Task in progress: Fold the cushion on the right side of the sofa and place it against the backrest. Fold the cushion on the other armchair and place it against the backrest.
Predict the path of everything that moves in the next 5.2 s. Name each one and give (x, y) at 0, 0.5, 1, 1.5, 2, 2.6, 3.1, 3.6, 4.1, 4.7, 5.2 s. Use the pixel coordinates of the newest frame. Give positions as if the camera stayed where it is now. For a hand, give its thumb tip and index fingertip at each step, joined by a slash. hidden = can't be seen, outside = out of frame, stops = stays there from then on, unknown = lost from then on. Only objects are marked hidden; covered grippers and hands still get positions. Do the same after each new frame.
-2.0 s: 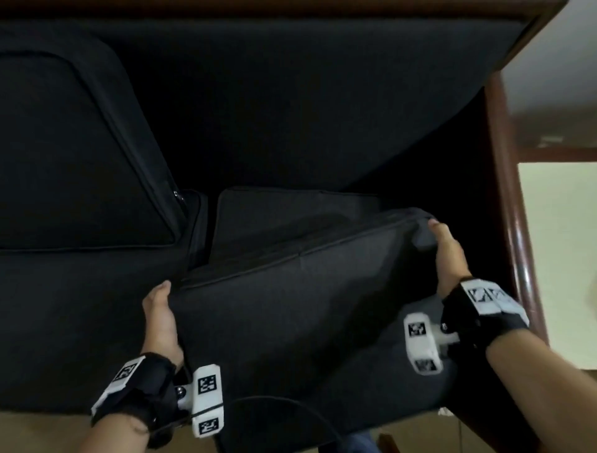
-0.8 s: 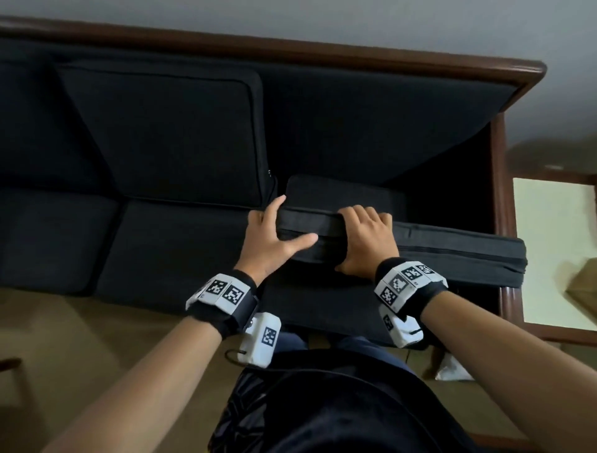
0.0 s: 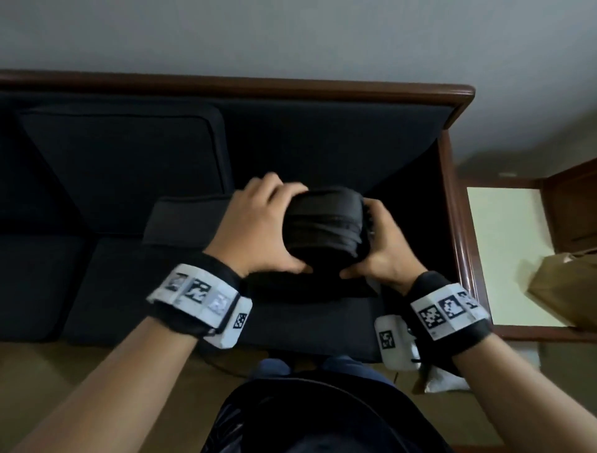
dark gray rectangular back cushion: (303, 241) (337, 229) (342, 242) (362, 233) (326, 265) (341, 267) (329, 189) (324, 197) (324, 197) (324, 197) hidden
left hand: (313, 270)/(301, 190) (288, 267)/(287, 194) (284, 279)/(261, 196) (327, 268)/(305, 166) (257, 243)/(256, 235) (252, 231)/(261, 240) (260, 151)/(241, 155) (268, 230)/(262, 226) unknown
right hand: (339, 277)/(349, 205) (401, 258)/(415, 191) (364, 268)/(366, 214) (399, 278)/(404, 207) (439, 227)/(422, 232) (442, 233)/(467, 244) (412, 148)/(426, 141) (389, 232)/(391, 232) unknown

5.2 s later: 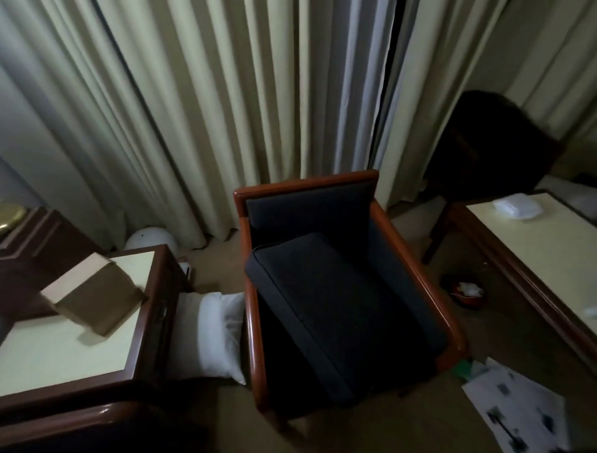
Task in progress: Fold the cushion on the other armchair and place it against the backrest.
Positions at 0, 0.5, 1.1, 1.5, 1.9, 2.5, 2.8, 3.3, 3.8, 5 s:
dark gray rectangular back cushion: (331, 313) (331, 313) (323, 298) (329, 295) (352, 238) (351, 242) (358, 222) (364, 216) (363, 223) (333, 232)

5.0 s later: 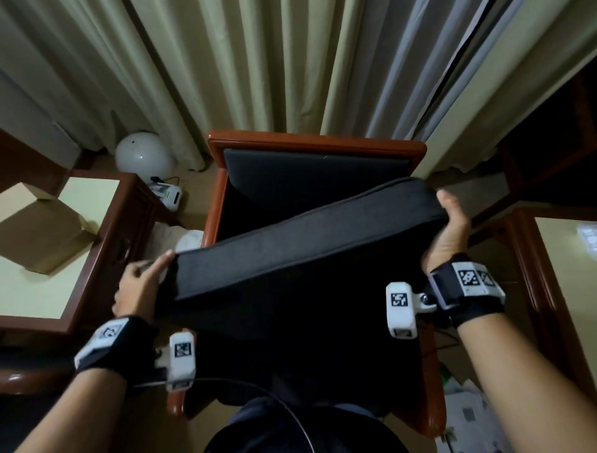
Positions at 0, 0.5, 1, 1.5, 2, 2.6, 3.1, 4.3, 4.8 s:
dark gray rectangular back cushion: (303, 266) (300, 242) (297, 229) (306, 235) (317, 229) (316, 284) (321, 306) (318, 189) (318, 186)
left hand: (173, 251)/(161, 264) (222, 208)/(200, 206) (217, 207)/(206, 211) (220, 233)/(223, 229) (225, 195)/(224, 194) (212, 261)/(220, 275) (212, 298)/(220, 306) (249, 150)/(222, 168) (235, 155)/(208, 176)
right hand: (432, 192)/(409, 194) (386, 182)/(387, 197) (378, 171)/(395, 175) (397, 202)/(406, 198) (411, 208)/(419, 210) (423, 235)/(422, 244) (429, 280)/(428, 287) (389, 173)/(411, 191) (398, 164)/(403, 191)

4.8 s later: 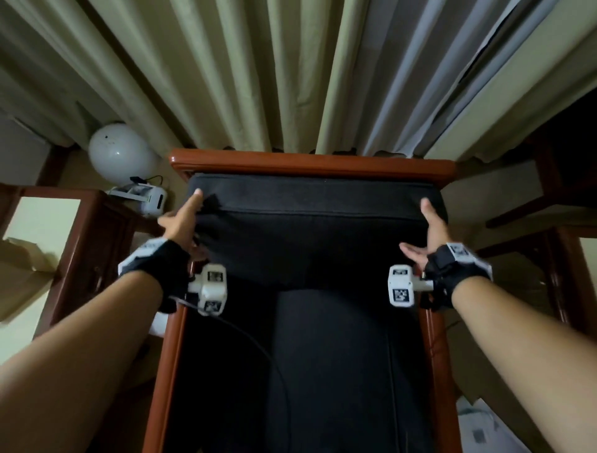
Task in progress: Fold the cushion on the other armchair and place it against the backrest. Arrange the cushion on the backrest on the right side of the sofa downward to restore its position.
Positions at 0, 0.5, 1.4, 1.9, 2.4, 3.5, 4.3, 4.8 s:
dark gray rectangular back cushion: (315, 224) (320, 243) hidden hidden hidden hidden hidden hidden

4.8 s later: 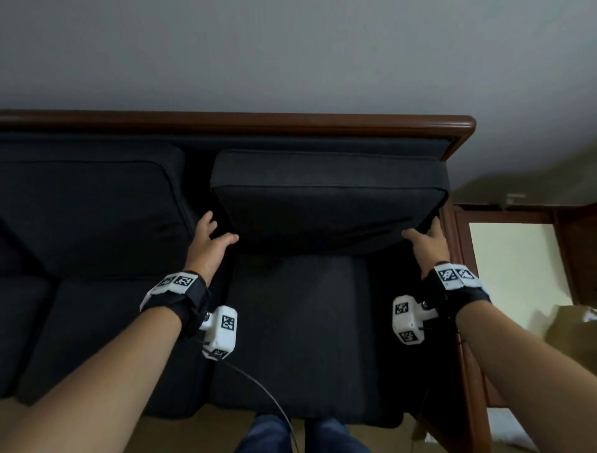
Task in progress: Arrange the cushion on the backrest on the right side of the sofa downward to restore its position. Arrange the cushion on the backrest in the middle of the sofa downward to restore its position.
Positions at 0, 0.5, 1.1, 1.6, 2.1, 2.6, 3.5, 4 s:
dark gray rectangular back cushion: (93, 213) (93, 213) (93, 213) (93, 213) (93, 213) (83, 207) (63, 198) (62, 181)

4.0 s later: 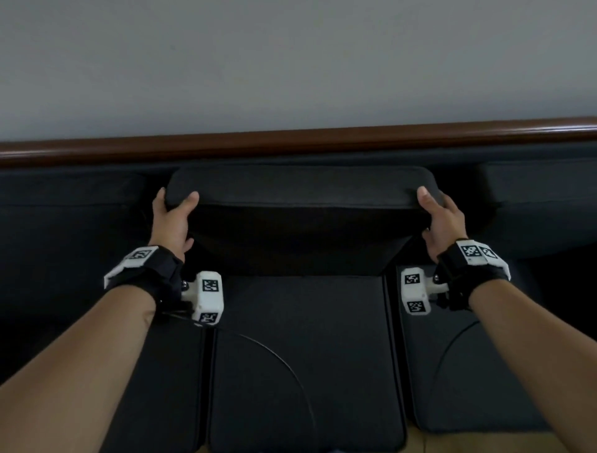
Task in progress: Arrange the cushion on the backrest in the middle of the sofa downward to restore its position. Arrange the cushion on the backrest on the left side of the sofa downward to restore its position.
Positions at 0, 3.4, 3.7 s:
dark gray rectangular back cushion: (303, 215) (142, 254) (142, 254)

